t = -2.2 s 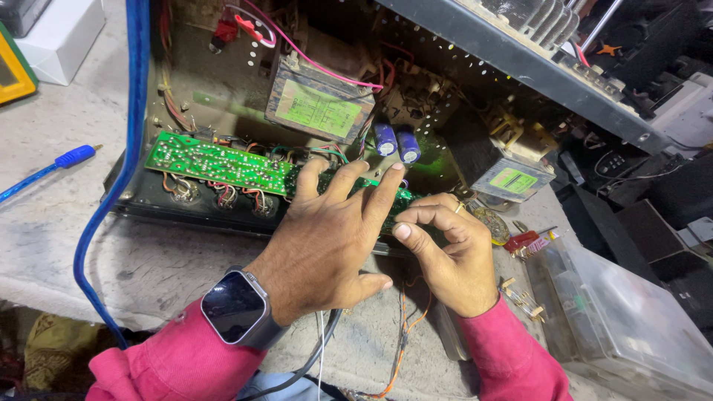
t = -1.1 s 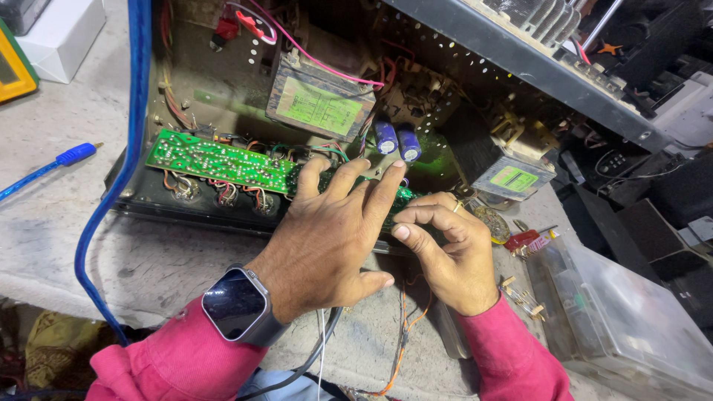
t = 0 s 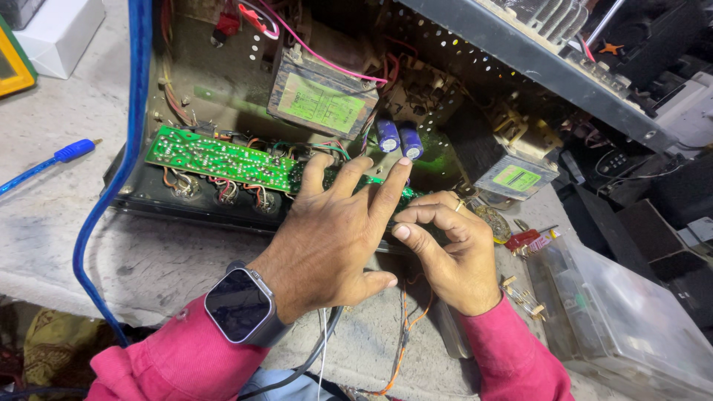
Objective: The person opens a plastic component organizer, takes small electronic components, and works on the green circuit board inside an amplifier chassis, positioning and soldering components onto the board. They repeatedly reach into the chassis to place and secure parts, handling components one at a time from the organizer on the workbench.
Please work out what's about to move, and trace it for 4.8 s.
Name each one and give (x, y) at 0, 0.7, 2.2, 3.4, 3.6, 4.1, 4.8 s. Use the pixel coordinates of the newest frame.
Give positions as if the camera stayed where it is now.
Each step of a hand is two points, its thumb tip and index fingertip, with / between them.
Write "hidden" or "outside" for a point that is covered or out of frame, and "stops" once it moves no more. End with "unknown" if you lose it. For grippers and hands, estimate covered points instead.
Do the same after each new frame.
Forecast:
small blue capacitor: hidden hidden (401, 215) (392, 200) (400, 196) (408, 196) (398, 202)
left hand: (393, 287)/(400, 159) (394, 288)/(400, 160) (378, 226)/(381, 220) (383, 212)/(383, 203) (391, 207)/(395, 197) (396, 221)/(408, 212) (390, 229)/(406, 199)
right hand: (398, 229)/(401, 220) (399, 231)/(401, 220) (403, 230)/(403, 209) (396, 209)/(395, 197) (407, 204)/(405, 192) (415, 202)/(413, 190) (408, 208)/(403, 194)

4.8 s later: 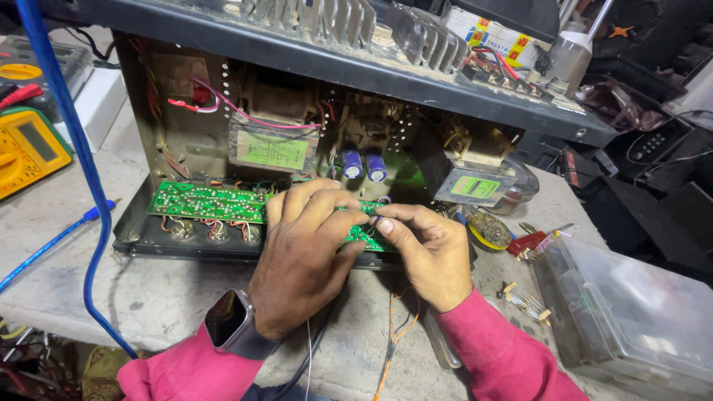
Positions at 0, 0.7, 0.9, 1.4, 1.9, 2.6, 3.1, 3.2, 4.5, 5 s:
left hand: (358, 246)/(365, 218) (332, 237)/(351, 210) (333, 235)/(351, 209) (338, 232)/(349, 208) (334, 235)/(348, 208) (347, 240)/(348, 196) (388, 296)/(346, 179) (388, 297)/(347, 176) (388, 297)/(358, 173) (387, 295)/(357, 174)
right hand: (383, 224)/(380, 212) (377, 230)/(372, 221) (376, 230)/(372, 220) (372, 227)/(370, 218) stops

